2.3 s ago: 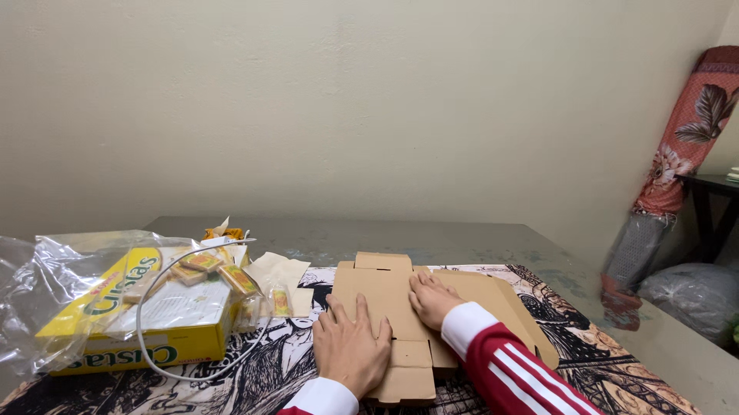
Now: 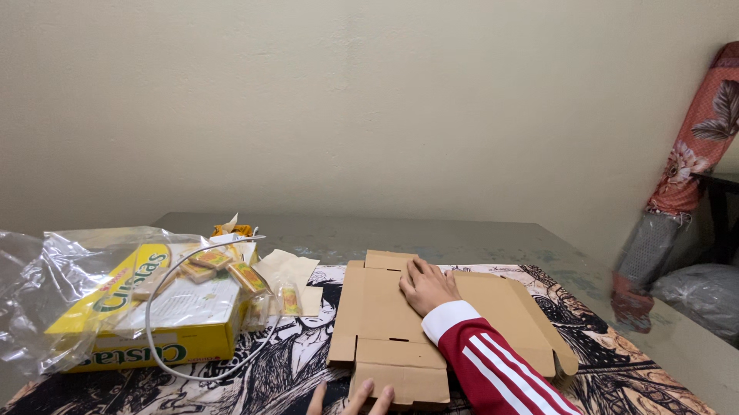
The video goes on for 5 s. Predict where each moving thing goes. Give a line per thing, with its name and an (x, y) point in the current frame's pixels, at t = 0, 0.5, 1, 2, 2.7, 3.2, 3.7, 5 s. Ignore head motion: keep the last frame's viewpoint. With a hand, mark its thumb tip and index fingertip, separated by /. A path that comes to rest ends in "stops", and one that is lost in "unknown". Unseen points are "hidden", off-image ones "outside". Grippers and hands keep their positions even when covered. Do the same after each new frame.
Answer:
stack of flat brown cardboard box blanks: (430, 316) (430, 315) (431, 316) (432, 313) (420, 341) stops
right hand: (404, 282)/(407, 270) (404, 281)/(407, 275) (405, 281)/(408, 277) (488, 289)/(493, 278) (478, 304)/(493, 287) (485, 306)/(488, 297) (482, 303)/(491, 305) (433, 294)/(449, 311)

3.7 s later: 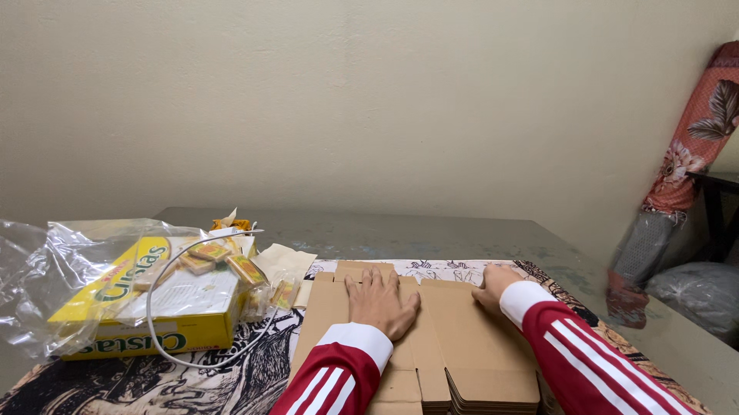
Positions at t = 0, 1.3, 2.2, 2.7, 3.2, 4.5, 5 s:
left hand: (419, 298)/(394, 274) (408, 294)/(395, 277) (396, 291)/(388, 274) (389, 296)/(387, 281) (371, 289)/(359, 295) (356, 300)/(331, 278) (349, 286)/(332, 273)
right hand: (473, 296)/(482, 298) (425, 287)/(440, 304) (400, 286)/(395, 292) (432, 299)/(418, 292) (470, 309)/(480, 286) (521, 307)/(512, 291) (524, 303)/(515, 287)

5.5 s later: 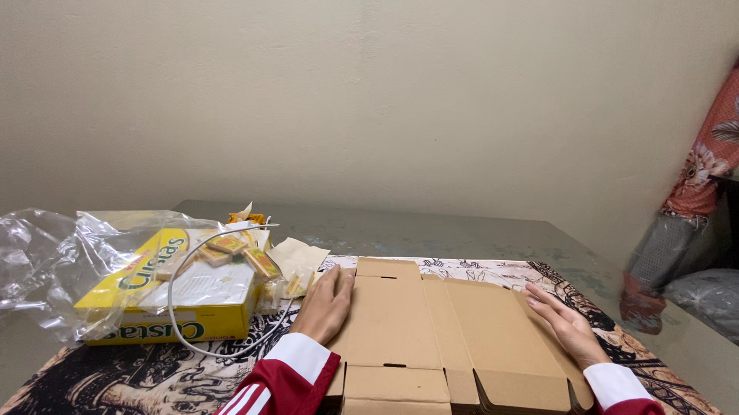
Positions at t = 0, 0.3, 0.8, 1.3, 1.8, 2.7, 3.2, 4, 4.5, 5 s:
left hand: (351, 279)/(336, 270) (365, 289)/(350, 273) (392, 303)/(366, 271) (390, 301)/(365, 270) (391, 305)/(367, 273) (382, 293)/(369, 270) (381, 293)/(368, 269) (379, 296)/(357, 270) stops
right hand: (534, 307)/(527, 291) (521, 315)/(522, 294) (533, 319)/(528, 296) (521, 316)/(508, 291) (509, 296)/(511, 291) (486, 303)/(481, 302) (504, 298)/(502, 302) (459, 304)/(451, 296) (421, 307)/(432, 286) (396, 298)/(410, 282)

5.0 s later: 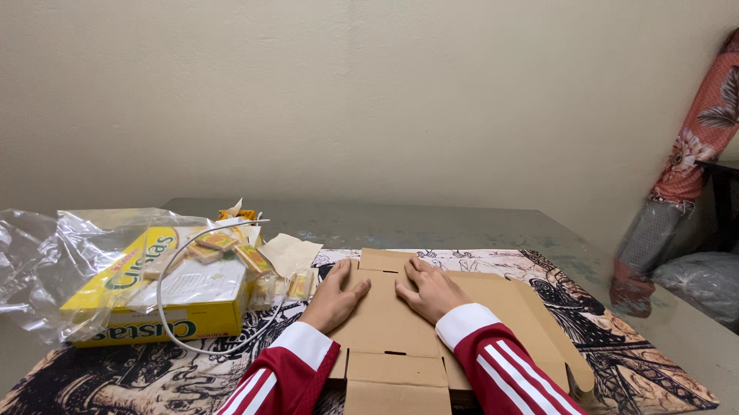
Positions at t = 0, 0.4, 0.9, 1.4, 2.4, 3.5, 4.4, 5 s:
left hand: (374, 284)/(353, 263) (373, 287)/(351, 263) (374, 288)/(353, 264) (370, 290)/(356, 271) (372, 291)/(364, 277) (435, 330)/(422, 330) (346, 397)/(349, 316) (348, 383)/(350, 300)
right hand: (391, 290)/(404, 273) (396, 283)/(398, 278) (400, 282)/(408, 286) (401, 283)/(410, 287) (454, 343)/(439, 315) (525, 344)/(510, 311) (580, 352)/(560, 317) (547, 386)/(539, 311)

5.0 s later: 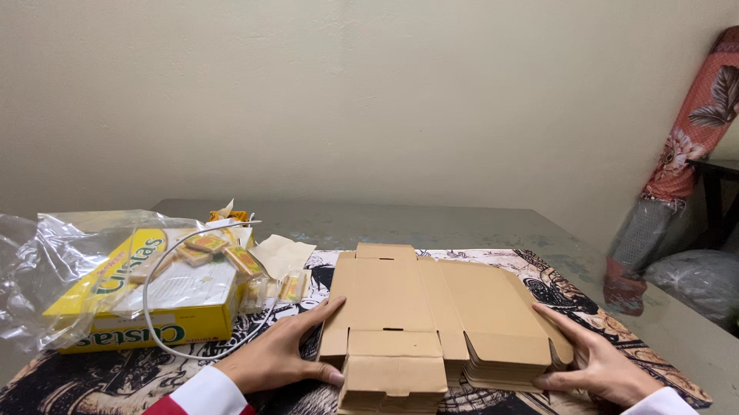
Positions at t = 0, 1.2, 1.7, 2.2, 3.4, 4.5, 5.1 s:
left hand: (340, 387)/(342, 302) outside/(573, 406) outside/(371, 391) (357, 344)/(338, 303) (361, 414)/(365, 318) (354, 361)/(379, 335) (354, 366)/(376, 337)
right hand: (541, 386)/(533, 311) (538, 380)/(531, 307) (529, 386)/(527, 306) (528, 386)/(525, 310) (528, 386)/(518, 323) (466, 385)/(459, 330) (405, 284)/(415, 287)

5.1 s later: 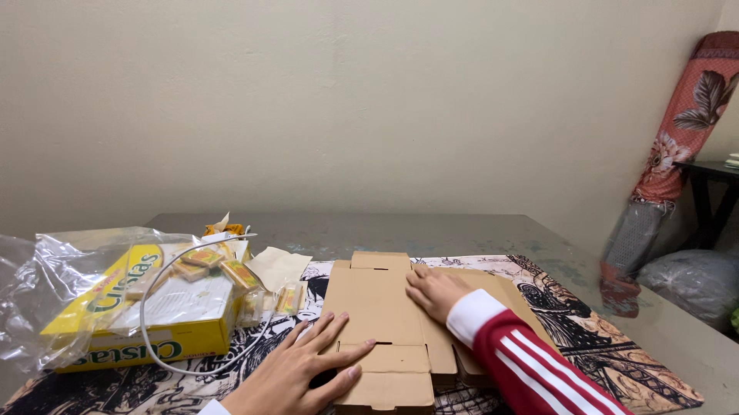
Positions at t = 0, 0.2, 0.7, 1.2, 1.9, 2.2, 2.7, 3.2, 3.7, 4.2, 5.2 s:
left hand: (356, 377)/(377, 347) (361, 377)/(377, 346) (430, 278)/(417, 259) (423, 288)/(405, 276) (419, 304)/(402, 270) (423, 305)/(399, 277) (443, 311)/(403, 281) (453, 321)/(427, 289) (465, 337)/(443, 305) (463, 337)/(444, 309) (402, 244)/(395, 286)
right hand: (404, 293)/(414, 296) (404, 283)/(398, 272) (406, 287)/(396, 275) (402, 284)/(396, 265) (391, 276)/(385, 259) (398, 281)/(400, 261) (465, 287)/(467, 266) (480, 287)/(480, 270) (484, 300)/(483, 287) (463, 291)/(481, 297) (464, 288)/(472, 287)

